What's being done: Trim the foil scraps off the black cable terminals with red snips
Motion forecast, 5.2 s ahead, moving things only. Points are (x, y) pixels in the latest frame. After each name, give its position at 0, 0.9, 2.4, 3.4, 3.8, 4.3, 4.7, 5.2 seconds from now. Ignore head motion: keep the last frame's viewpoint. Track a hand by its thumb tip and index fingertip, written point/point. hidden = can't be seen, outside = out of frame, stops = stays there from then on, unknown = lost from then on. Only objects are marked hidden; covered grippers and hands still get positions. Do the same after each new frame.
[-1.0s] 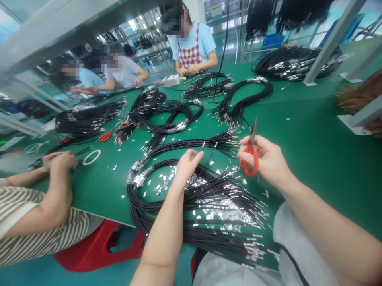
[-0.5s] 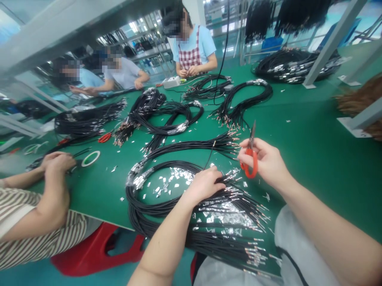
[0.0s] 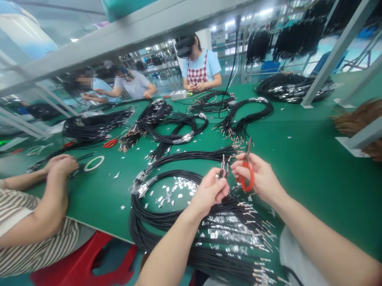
red-handled snips: (247, 168) (239, 168) (241, 174) (240, 178) (239, 178) (236, 187) stops
small bunch of black cables: (223, 174) (218, 179) (217, 176) (215, 176) (216, 176) (207, 173) stops
left hand: (226, 176)/(225, 176) (232, 182)/(229, 183) (230, 179)/(227, 182) (228, 178)/(223, 182) (229, 177)/(226, 180) (220, 172)/(218, 175) stops
right hand: (235, 168)/(238, 159) (228, 168)/(231, 162) (229, 172)/(234, 169) (226, 173)/(233, 171) (227, 173)/(235, 171) (223, 186)/(228, 181) (225, 186)/(230, 179) (225, 184)/(230, 178)

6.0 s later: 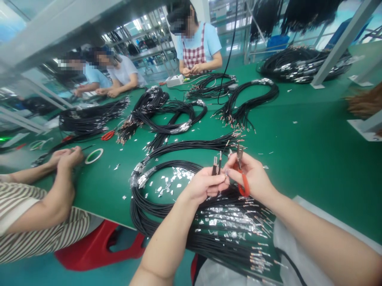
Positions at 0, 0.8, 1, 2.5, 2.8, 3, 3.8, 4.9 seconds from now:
red-handled snips: (242, 172) (242, 168) (234, 175) (236, 186) (239, 167) (237, 170) (241, 166) (236, 172)
small bunch of black cables: (216, 170) (211, 169) (208, 168) (203, 158) (210, 162) (218, 168) (210, 169) (213, 170)
left hand: (229, 175)/(226, 183) (225, 171)/(225, 175) (221, 167)/(222, 167) (211, 163)/(212, 163) (223, 168)/(220, 171) (228, 172)/(227, 172) (223, 167)/(220, 164) (226, 171)/(220, 176)
right hand: (225, 168)/(231, 165) (226, 164)/(233, 161) (217, 173)/(224, 165) (217, 180)/(230, 191) (224, 169)/(228, 164) (226, 166)/(229, 162) (229, 165)/(237, 159) (225, 169)/(230, 166)

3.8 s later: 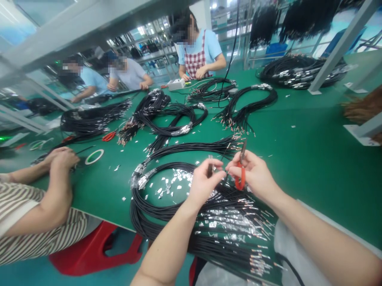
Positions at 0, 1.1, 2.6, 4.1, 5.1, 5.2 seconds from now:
red-handled snips: (241, 168) (237, 173) (236, 180) (245, 175) (232, 181) (231, 180)
left hand: (223, 168)/(221, 166) (226, 173)/(220, 177) (220, 167)/(216, 168) (227, 172)/(221, 175) (220, 169)/(221, 173) (221, 169)/(221, 169)
right hand: (229, 166)/(237, 160) (225, 170)/(231, 167) (222, 179)/(226, 169) (226, 169)/(233, 168) (215, 182)/(225, 173) (214, 181)/(227, 173)

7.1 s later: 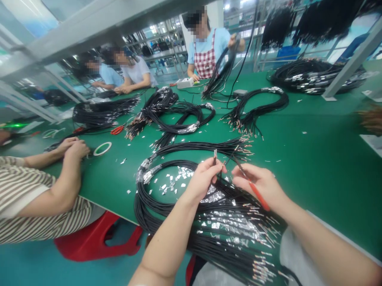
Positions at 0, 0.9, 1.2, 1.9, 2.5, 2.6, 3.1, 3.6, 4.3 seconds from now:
red-handled snips: (252, 185) (247, 195) (245, 194) (250, 174) (256, 172) (258, 171) (258, 173) (248, 184) (247, 184)
small bunch of black cables: (215, 165) (210, 165) (210, 166) (228, 172) (228, 169) (231, 172) (229, 171) (213, 165) (213, 166)
left hand: (224, 165)/(223, 169) (219, 165)/(218, 171) (221, 166)/(218, 173) (234, 179)/(230, 177) (239, 177)/(232, 177) (242, 180)/(233, 178) (241, 176)/(236, 178) (225, 166)/(219, 167) (226, 168)/(219, 168)
right hand: (230, 180)/(233, 180) (224, 188)/(240, 199) (225, 184)/(231, 199) (236, 169)/(241, 165) (238, 168)/(248, 164) (239, 168)/(249, 164) (239, 168)/(248, 165) (232, 179)/(240, 178) (233, 177)/(240, 176)

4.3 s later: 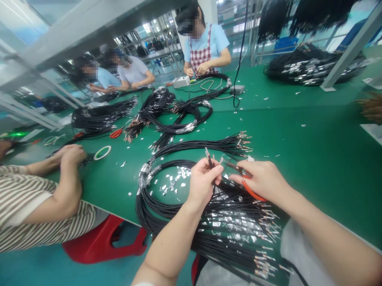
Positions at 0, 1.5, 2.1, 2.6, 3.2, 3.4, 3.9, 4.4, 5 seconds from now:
red-handled snips: (247, 180) (249, 170) (239, 183) (237, 183) (263, 163) (267, 183) (242, 191) (249, 185) (243, 176)
small bunch of black cables: (211, 164) (218, 169) (211, 166) (211, 166) (216, 167) (212, 163) (209, 162) (207, 161) (212, 165)
left hand: (224, 166)/(217, 167) (232, 173)/(228, 172) (221, 166)/(220, 166) (227, 167)/(223, 169) (227, 168)/(224, 173) (222, 164)/(218, 169) (217, 163)/(217, 168) (220, 162)/(214, 162) (225, 168)/(222, 169)
right hand: (232, 174)/(239, 173) (244, 161)/(244, 161) (220, 180)/(235, 176) (221, 181)/(233, 177) (243, 159)/(248, 151) (241, 180)/(250, 172) (222, 187)/(226, 196) (228, 182)/(231, 181) (239, 169)/(240, 166)

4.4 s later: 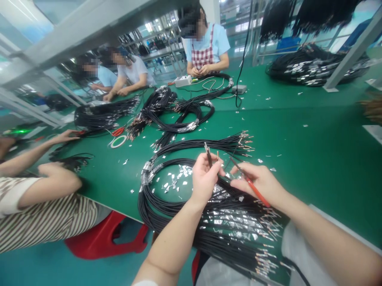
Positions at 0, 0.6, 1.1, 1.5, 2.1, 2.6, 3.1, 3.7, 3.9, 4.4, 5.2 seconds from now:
red-handled snips: (251, 184) (245, 174) (246, 174) (276, 155) (257, 165) (255, 173) (253, 172) (247, 182) (249, 182) (250, 183) (260, 177)
small bunch of black cables: (209, 160) (215, 163) (215, 162) (218, 161) (226, 170) (227, 169) (228, 168) (216, 162) (215, 161) (219, 163) (226, 168)
left hand: (223, 161)/(217, 160) (227, 166)/(224, 167) (228, 166)/(224, 167) (230, 164)/(223, 163) (238, 172)/(238, 172) (239, 173)/(236, 177) (238, 172)/(234, 176) (225, 163)/(226, 170) (225, 162)/(225, 170) (230, 166)/(229, 172) (237, 172)/(236, 177)
right hand: (230, 180)/(233, 179) (241, 167)/(242, 165) (247, 167)/(244, 168) (255, 153)/(259, 144) (241, 163)/(251, 160) (239, 168)/(247, 166) (238, 167)/(246, 165) (231, 178)/(238, 174) (233, 177)/(240, 174) (234, 179)/(240, 174) (241, 169)/(246, 169)

